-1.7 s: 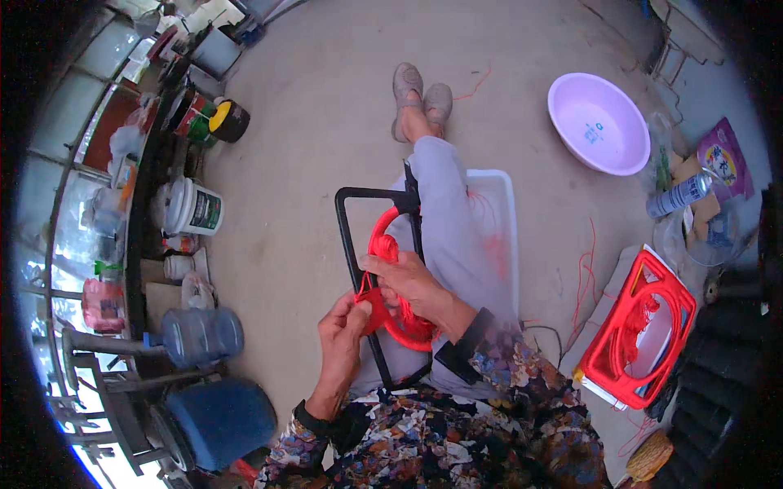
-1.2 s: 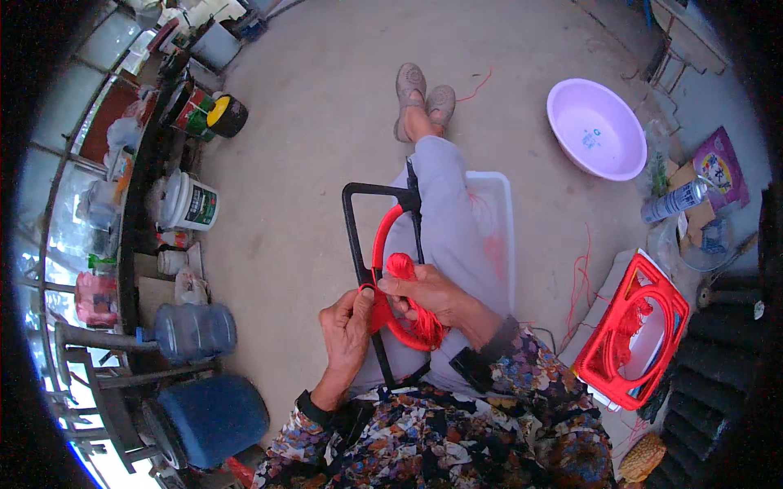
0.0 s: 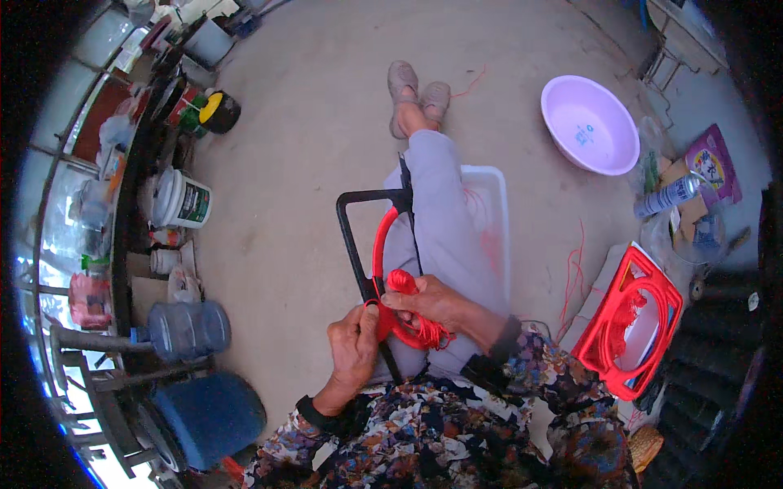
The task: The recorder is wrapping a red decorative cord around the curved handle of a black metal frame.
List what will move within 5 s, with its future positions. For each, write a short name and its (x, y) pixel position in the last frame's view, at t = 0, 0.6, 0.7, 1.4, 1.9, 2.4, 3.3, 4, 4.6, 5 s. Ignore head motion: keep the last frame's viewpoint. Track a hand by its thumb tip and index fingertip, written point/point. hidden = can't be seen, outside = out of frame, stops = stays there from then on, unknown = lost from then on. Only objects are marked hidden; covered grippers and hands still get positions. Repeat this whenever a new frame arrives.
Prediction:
black metal frame with red-wrapped ring: (384, 281) (379, 279) (378, 281) (395, 281) (397, 268) (397, 266) (414, 269) (419, 268) (378, 271) (378, 271)
bundle of red cord: (414, 308) (409, 307) (409, 307) (471, 324) (451, 290) (467, 303) (533, 294) (480, 267) (396, 254) (240, 293)
left hand: (372, 306)/(374, 318) (366, 308)/(366, 317) (365, 307)/(368, 318) (397, 309)/(393, 310) (392, 287)/(389, 293) (394, 292)/(392, 298) (407, 276)/(430, 265) (409, 273)/(432, 264) (399, 280)/(406, 236) (229, 288)/(254, 275)
right hand: (386, 296)/(397, 308) (381, 296)/(390, 306) (381, 296)/(391, 306) (447, 315)/(451, 316) (422, 279)/(436, 291) (446, 291)/(464, 305) (517, 277)/(531, 291) (454, 250)/(464, 251) (389, 270)/(373, 182) (427, 324)/(401, 268)

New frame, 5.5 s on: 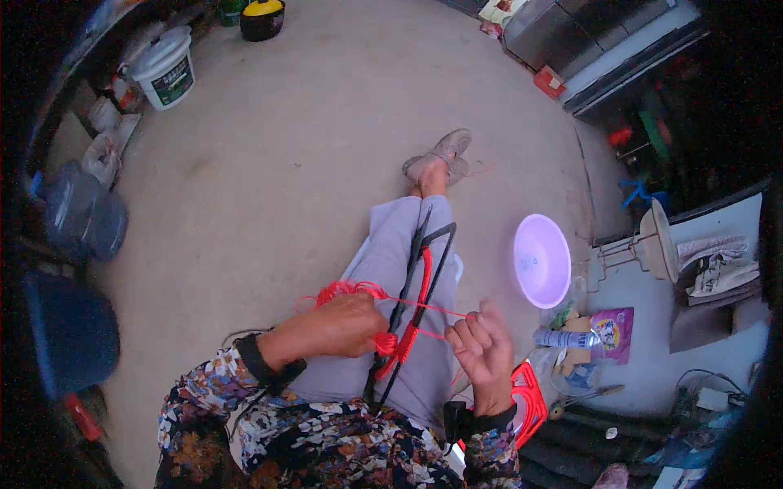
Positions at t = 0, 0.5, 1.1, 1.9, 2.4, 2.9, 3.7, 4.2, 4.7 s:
black metal frame with red-wrapped ring: (412, 312) (412, 312) (412, 312) (417, 313) (423, 316) (443, 324) (454, 327) (463, 328) (493, 341)
bundle of red cord: (361, 313) (197, 255) (353, 314) (420, 319) (538, 380) (534, 407) (499, 418) (501, 424) (525, 436)
left hand: (371, 338)/(369, 333) (190, 203)/(197, 198) (383, 330)/(382, 317) (406, 332)/(419, 294) (403, 337)/(419, 328) (426, 355)/(439, 337) (427, 354)/(437, 339) (452, 348)/(458, 333) (485, 367)/(488, 348)
right hand: (487, 315)/(491, 316) (497, 318)/(497, 305) (457, 331)/(451, 326) (428, 328)/(430, 320) (602, 374)/(585, 373) (525, 403)/(531, 396) (473, 422)/(481, 410) (473, 434)/(482, 422) (529, 455)/(524, 447)

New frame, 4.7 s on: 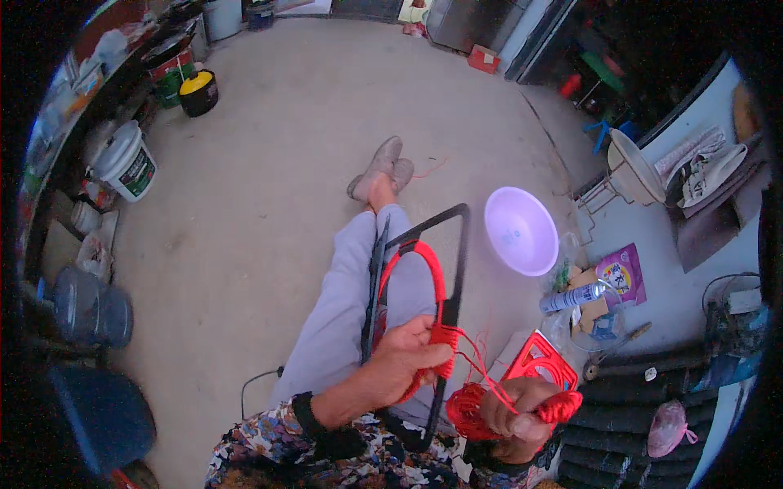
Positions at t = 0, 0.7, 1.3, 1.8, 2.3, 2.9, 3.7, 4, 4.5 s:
black metal frame with red-wrapped ring: (414, 320) (474, 343) (425, 327) (427, 320) (423, 315) (422, 318) (416, 323) (409, 319) (409, 319)
bundle of red cord: (508, 410) (564, 438) (521, 418) (509, 405) (508, 397) (538, 399) (540, 404) (559, 394) (546, 360)
left hand: (448, 350)/(453, 331) (568, 387)/(562, 359) (486, 342)/(485, 325) (479, 346)/(479, 325) (462, 350)/(466, 327) (458, 346)/(462, 325) (443, 361)/(442, 325) (409, 347)/(402, 303) (446, 348)/(448, 338)
right hand: (515, 429)/(515, 421) (569, 446)/(562, 445) (531, 437)/(529, 428) (514, 417)/(517, 414) (516, 403)/(512, 409) (554, 407)/(553, 415) (531, 422)/(535, 422) (541, 409)/(541, 395) (528, 360)/(532, 361)

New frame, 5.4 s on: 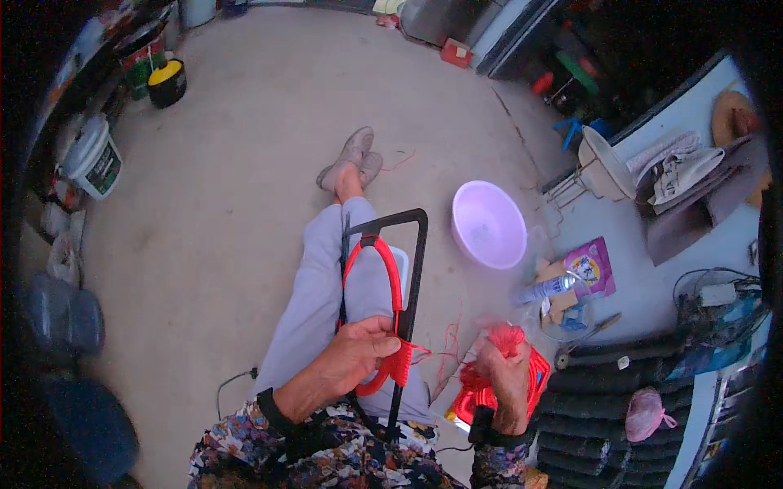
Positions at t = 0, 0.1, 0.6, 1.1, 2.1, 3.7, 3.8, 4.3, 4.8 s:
black metal frame with red-wrapped ring: (382, 315) (383, 315) (387, 318) (393, 318) (400, 321) (399, 317) (400, 316) (389, 317) (391, 320)
bundle of red cord: (495, 351) (466, 363) (427, 349) (421, 337) (420, 331) (408, 338) (405, 336) (413, 344) (436, 353)
left hand: (397, 340)/(405, 332) (395, 341)/(403, 332) (379, 342)/(390, 329) (379, 350)/(390, 324) (376, 349)/(388, 330) (372, 351)/(381, 322) (371, 350)/(381, 324) (357, 341)/(364, 338) (348, 331)/(354, 335)
right hand: (475, 342)/(475, 333) (448, 351)/(446, 338) (404, 345)/(399, 340) (398, 336)/(393, 334) (397, 332)/(397, 314) (386, 341)/(389, 331) (388, 330)/(390, 329) (397, 333)/(393, 317) (416, 354)/(415, 347)

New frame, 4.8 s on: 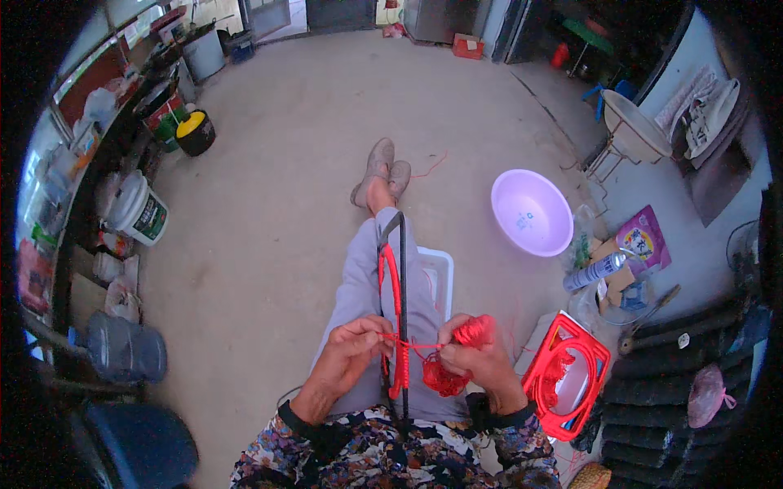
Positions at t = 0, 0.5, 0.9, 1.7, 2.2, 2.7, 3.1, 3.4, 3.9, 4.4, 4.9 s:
bundle of red cord: (460, 350) (450, 376) (450, 371) (417, 381) (420, 339) (416, 350) (446, 317) (540, 295) (493, 329) (442, 342) (440, 349)
left hand: (375, 334)/(382, 338) (374, 332)/(379, 334) (394, 331)/(392, 330) (426, 348)/(417, 345) (417, 371)/(409, 353) (414, 345)/(421, 313) (398, 344)/(404, 316) (383, 352)/(389, 337) (384, 340)/(389, 339) (399, 344)/(395, 335) (401, 349)/(394, 338)
right hand: (439, 352)/(439, 346) (424, 395)/(423, 383) (430, 390)/(426, 373) (409, 397)/(420, 365) (409, 352)/(433, 321) (426, 350)/(426, 320) (500, 279)/(477, 277) (578, 256)/(566, 258) (493, 306)/(493, 308) (415, 348)/(416, 336) (427, 340)/(421, 337)

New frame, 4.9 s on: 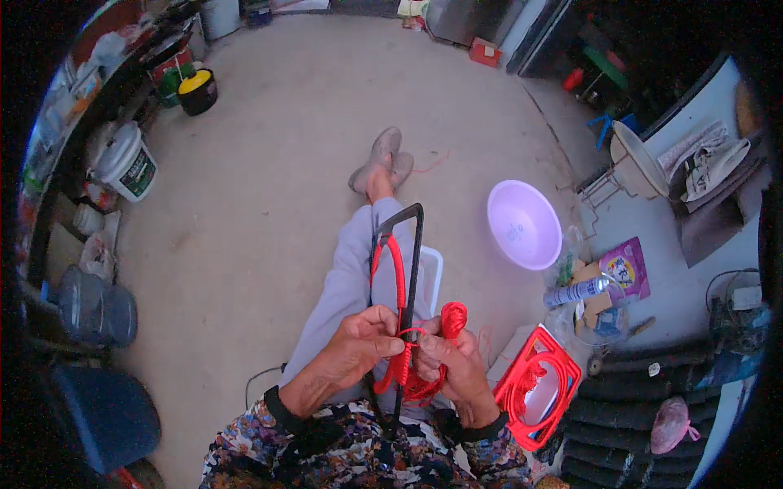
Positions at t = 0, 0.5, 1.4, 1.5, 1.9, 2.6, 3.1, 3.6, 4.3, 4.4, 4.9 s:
bundle of red cord: (440, 348) (435, 347) (378, 316) (369, 316) (282, 269) (591, 310) (607, 329) (521, 296) (415, 283) (402, 267) (275, 292)
left hand: (400, 345)/(393, 333) (397, 349)/(388, 336) (383, 327)/(386, 320) (380, 322)/(381, 317) (298, 275)/(291, 266) (411, 367)/(419, 323) (380, 335)/(398, 325) (396, 321)/(397, 294) (441, 278)/(447, 258) (434, 266)/(441, 250) (323, 296)/(330, 290)
right hand: (429, 338)/(422, 335) (429, 342)/(420, 336) (377, 338)/(376, 305) (375, 348)/(371, 307) (428, 322)/(430, 296) (621, 290)/(613, 288) (632, 318)/(625, 319) (510, 294)/(516, 277) (501, 328)/(516, 314) (496, 333)/(504, 320) (435, 351)/(424, 355)

